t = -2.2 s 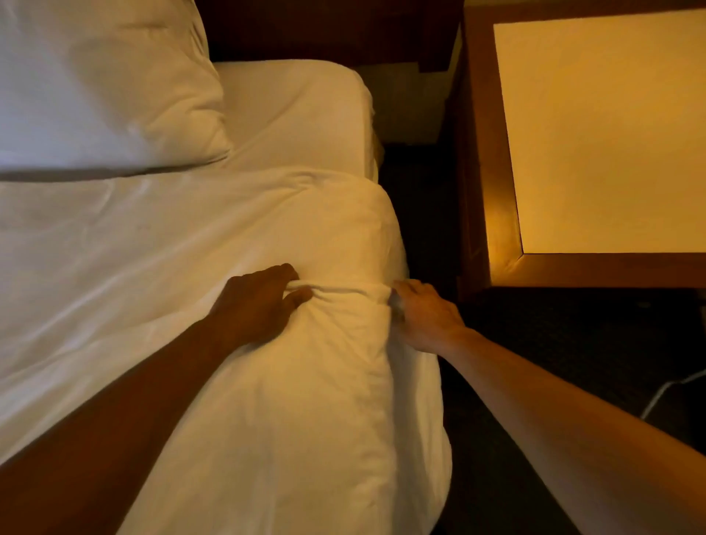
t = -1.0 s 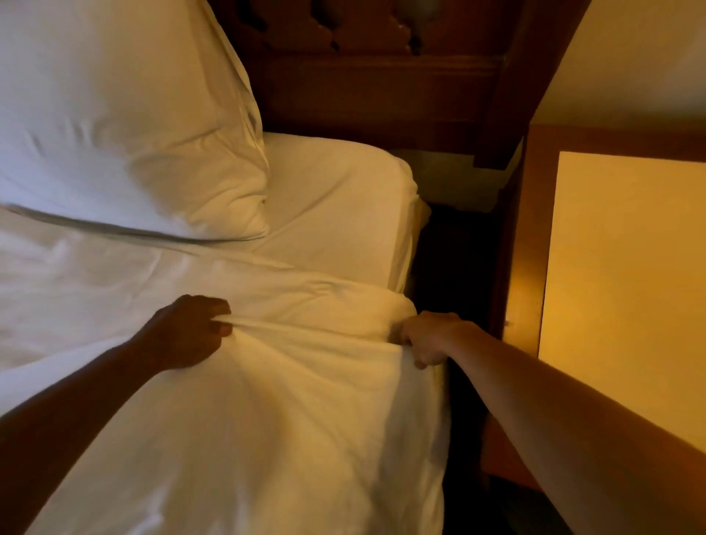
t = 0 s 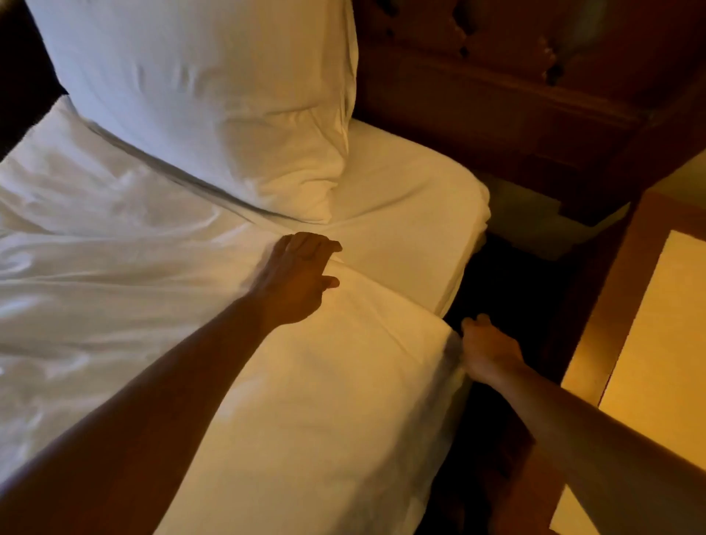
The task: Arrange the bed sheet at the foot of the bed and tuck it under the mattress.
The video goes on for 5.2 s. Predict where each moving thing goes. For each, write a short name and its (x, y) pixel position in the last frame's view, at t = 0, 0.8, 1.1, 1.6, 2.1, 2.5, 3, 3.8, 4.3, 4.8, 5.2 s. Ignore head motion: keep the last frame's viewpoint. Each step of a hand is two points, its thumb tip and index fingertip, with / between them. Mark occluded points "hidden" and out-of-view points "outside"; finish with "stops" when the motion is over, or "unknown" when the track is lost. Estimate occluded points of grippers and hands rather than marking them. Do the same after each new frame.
white quilt: (259, 381) (202, 194) stops

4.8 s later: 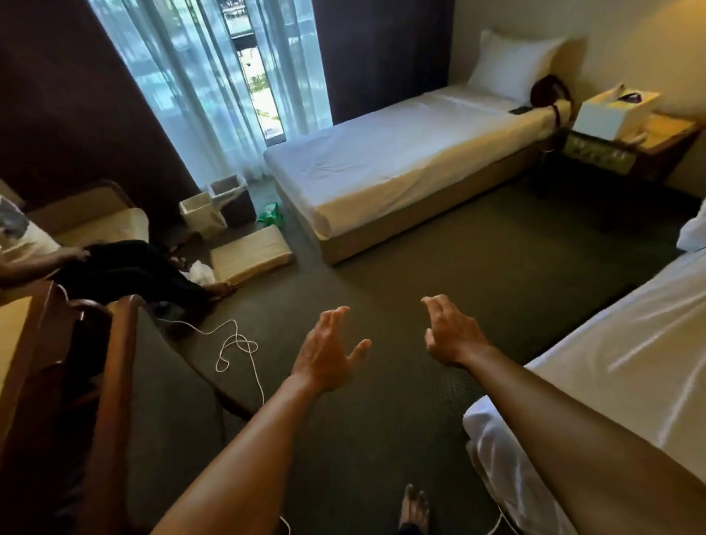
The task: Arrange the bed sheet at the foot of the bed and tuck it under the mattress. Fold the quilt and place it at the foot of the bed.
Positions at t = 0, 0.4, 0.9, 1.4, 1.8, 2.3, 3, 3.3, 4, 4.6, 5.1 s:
white quilt: (694, 232) (694, 232) (694, 232) (694, 232) (694, 232) (694, 232) (694, 232) outside outside outside outside
left hand: (371, 333)/(350, 297) (401, 215)/(387, 193) (448, 142)/(446, 126) (533, 115)/(538, 100) (604, 92)/(613, 79) (704, 84)/outside outside outside outside outside outside
right hand: (427, 322)/(425, 290) (450, 217)/(452, 197) (487, 154)/(496, 140) (571, 134)/(590, 120) (644, 113)/(664, 103) outside outside (693, 204)/outside outside outside outside

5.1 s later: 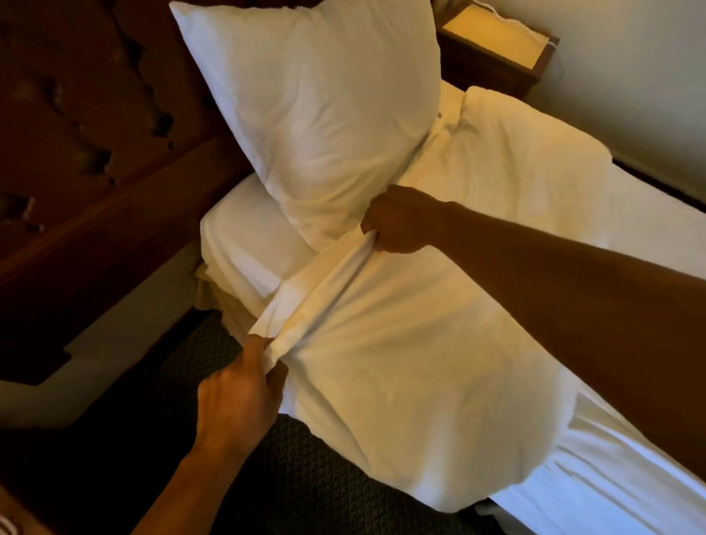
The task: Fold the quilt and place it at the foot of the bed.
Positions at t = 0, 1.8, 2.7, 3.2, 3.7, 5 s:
white quilt: (447, 292) (456, 270) (432, 286) (416, 295) (446, 291) (522, 335)
left hand: (281, 375)/(266, 356) (263, 337)/(254, 343) unknown
right hand: (367, 241)/(355, 221) (316, 275)/(309, 263) unknown

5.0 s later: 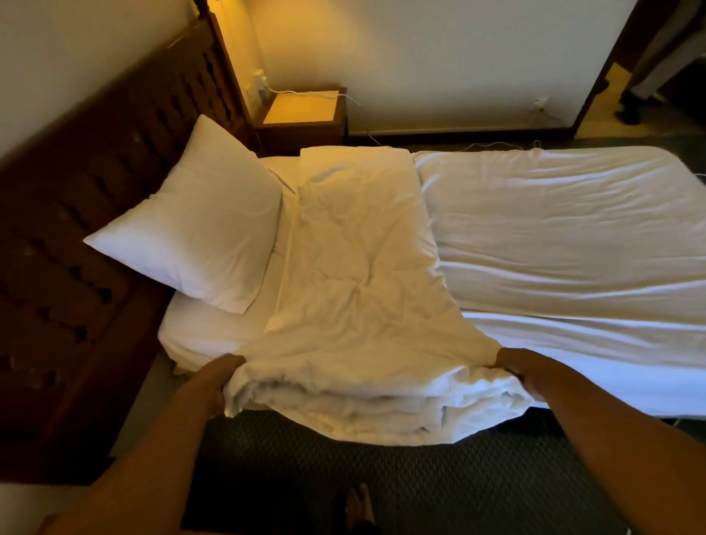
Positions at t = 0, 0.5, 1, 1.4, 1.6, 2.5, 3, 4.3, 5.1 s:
white quilt: (364, 292) (359, 249) (357, 223) (355, 220) (358, 222) (362, 232) (355, 219) (363, 235) (363, 242)

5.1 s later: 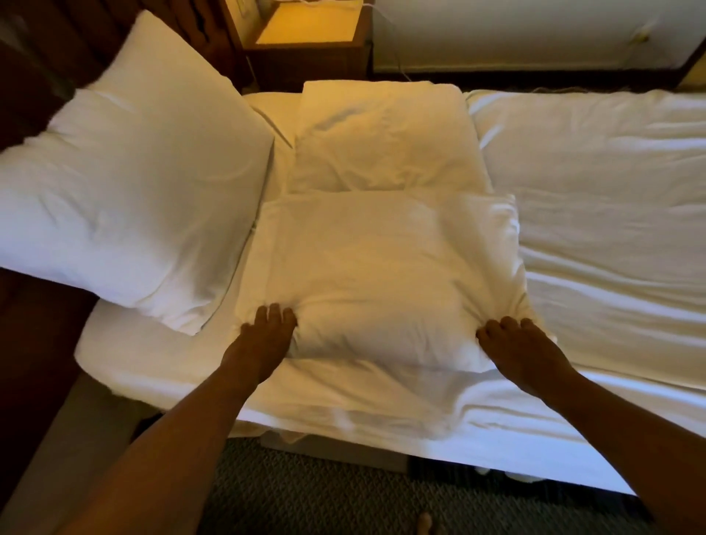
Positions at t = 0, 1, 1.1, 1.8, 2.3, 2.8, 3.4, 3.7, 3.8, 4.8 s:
white quilt: (386, 237) (384, 374) (382, 378) (406, 240) (389, 250) (387, 246) (391, 249) stops
left hand: (274, 339)/(283, 305) outside outside (254, 180)/(257, 165) (298, 178)/(291, 181) (310, 175)/(299, 171) (313, 221)/(298, 209) (314, 214)/(297, 197) (324, 234)/(310, 216) (297, 342)/(306, 289)
right hand: (515, 347)/(504, 344) outside outside (577, 191)/(569, 175) (487, 169)/(485, 168) (480, 184)/(481, 179) (460, 219)/(475, 202) (468, 223)/(481, 205) (470, 246)/(481, 228) (489, 361)/(488, 304)

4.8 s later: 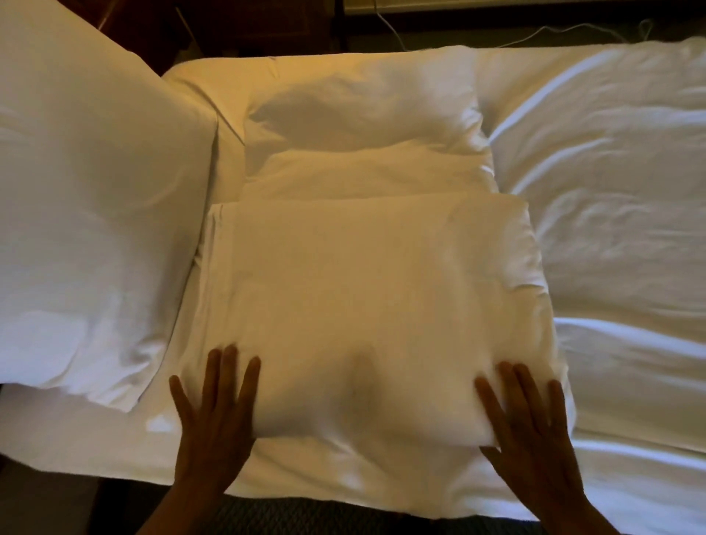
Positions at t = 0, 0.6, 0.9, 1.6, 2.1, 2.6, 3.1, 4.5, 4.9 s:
white quilt: (370, 270) (383, 267) (380, 361) (388, 355) (390, 301) (386, 294) (385, 285) (385, 261) (387, 319)
left hand: (249, 427)/(254, 362) (205, 464)/(236, 409) outside outside/(144, 485) (217, 154)/(211, 132) (279, 208)/(253, 185) (294, 205)/(271, 191) (226, 296)/(198, 311) (185, 396)/(171, 384)
right hand: (487, 441)/(487, 378) (518, 458)/(512, 446) outside outside (568, 150)/(555, 111) (455, 200)/(466, 172) (435, 197)/(447, 176) (581, 290)/(573, 300) (614, 446)/(586, 454)

